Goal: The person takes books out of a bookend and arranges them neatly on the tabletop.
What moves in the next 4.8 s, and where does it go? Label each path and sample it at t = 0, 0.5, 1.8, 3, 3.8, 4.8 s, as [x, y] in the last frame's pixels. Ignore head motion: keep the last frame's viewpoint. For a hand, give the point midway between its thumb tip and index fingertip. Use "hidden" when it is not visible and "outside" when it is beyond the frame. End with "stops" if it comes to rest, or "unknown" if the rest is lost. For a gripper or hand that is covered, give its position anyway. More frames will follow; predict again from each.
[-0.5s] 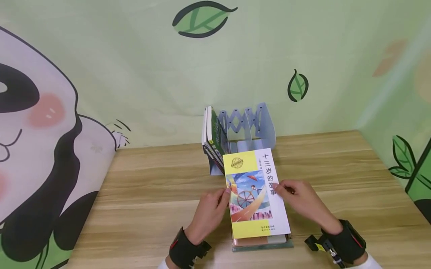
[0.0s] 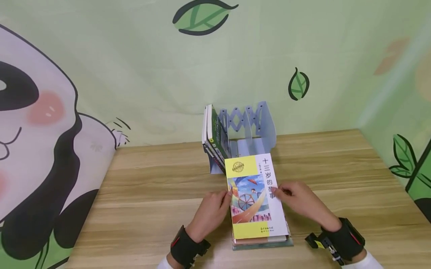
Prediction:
yellow and white paperback book: [255, 195] [256, 199] [256, 202] stops
left hand: [227, 194] [228, 195] [229, 196] [227, 192] [225, 181] [205, 157]
right hand: [268, 191] [267, 194] [265, 196] [267, 191] [265, 176] [265, 174]

